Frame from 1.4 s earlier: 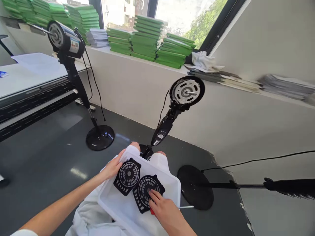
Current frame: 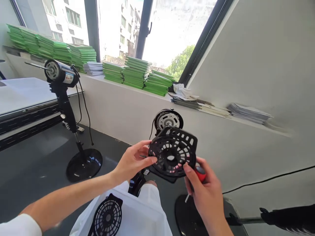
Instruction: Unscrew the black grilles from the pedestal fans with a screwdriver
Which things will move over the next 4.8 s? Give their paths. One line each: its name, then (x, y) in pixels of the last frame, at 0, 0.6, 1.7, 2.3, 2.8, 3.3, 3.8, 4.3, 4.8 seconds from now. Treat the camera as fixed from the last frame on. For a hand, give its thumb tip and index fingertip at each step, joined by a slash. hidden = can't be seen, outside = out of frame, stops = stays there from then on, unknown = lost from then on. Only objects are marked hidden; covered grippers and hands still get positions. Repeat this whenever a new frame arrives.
black round plastic grille: (172, 155) (173, 122) (173, 124) (171, 125) (172, 122) (169, 121) stops
black round plastic grille: (107, 218) (107, 218) (107, 218) (107, 218) (107, 218) (107, 218) (107, 218) (107, 218) (94, 233)
red-handled screwdriver: (198, 177) (193, 137) (190, 138) (185, 140) (188, 158) (192, 181) (119, 231) (118, 207) (109, 203)
left hand: (157, 158)/(155, 141) (161, 122)/(160, 113) (160, 122)/(161, 113) (162, 120)/(161, 111) (168, 117)/(165, 109) (121, 137)/(123, 126) (106, 187)/(111, 186) stops
right hand: (184, 162)/(183, 159) (182, 126)/(187, 121) (181, 128)/(184, 122) (177, 130)/(179, 124) (182, 126)/(180, 122) (178, 169)/(176, 167) (113, 230)/(106, 218) (111, 204)/(108, 196) (96, 206)/(99, 202)

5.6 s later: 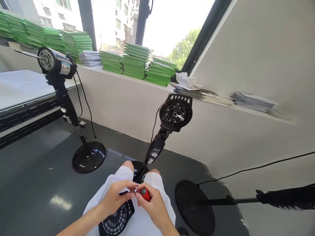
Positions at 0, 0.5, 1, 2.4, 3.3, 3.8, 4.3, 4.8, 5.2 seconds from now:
red-handled screwdriver: (145, 195) (163, 185) (170, 181) (199, 125) (195, 124) (192, 125) (243, 124) (221, 115) (210, 118)
small metal screw: (135, 191) (148, 180) (156, 179) hidden hidden hidden hidden hidden hidden
left hand: (135, 195)/(138, 189) (148, 179)/(149, 181) (156, 180)/(153, 155) (182, 107)/(183, 96) (180, 121)/(186, 114) (182, 115)/(184, 114) stops
right hand: (136, 193)/(135, 195) (152, 179)/(153, 182) (157, 178)/(157, 181) (188, 116)/(188, 120) (185, 113)/(188, 109) (188, 112)/(187, 112) (276, 109)/(250, 130) (246, 105)/(224, 121) (209, 122)/(207, 116)

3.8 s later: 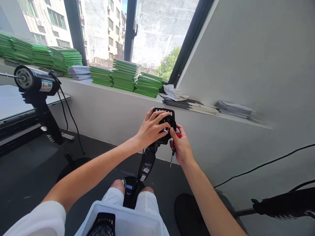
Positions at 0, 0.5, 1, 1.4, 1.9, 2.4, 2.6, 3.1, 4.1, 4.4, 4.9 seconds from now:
red-handled screwdriver: (176, 139) (216, 144) (196, 134) (188, 137) (195, 138) (192, 133) (193, 133) (197, 133) (196, 131) (200, 132) (197, 135)
left hand: (167, 128)/(168, 127) (167, 128)/(169, 128) (167, 128)/(169, 127) (166, 128)/(169, 127) (165, 132)/(162, 103) (165, 131)/(163, 104) stops
right hand: (171, 126)/(171, 125) (240, 131)/(223, 150) (215, 126)/(200, 140) (186, 140)/(185, 134) (185, 134)/(203, 138) (186, 133)/(196, 130) (184, 132)/(197, 131) (190, 128)/(204, 132) (188, 129)/(197, 126) (190, 128)/(200, 129) (192, 128)/(203, 132)

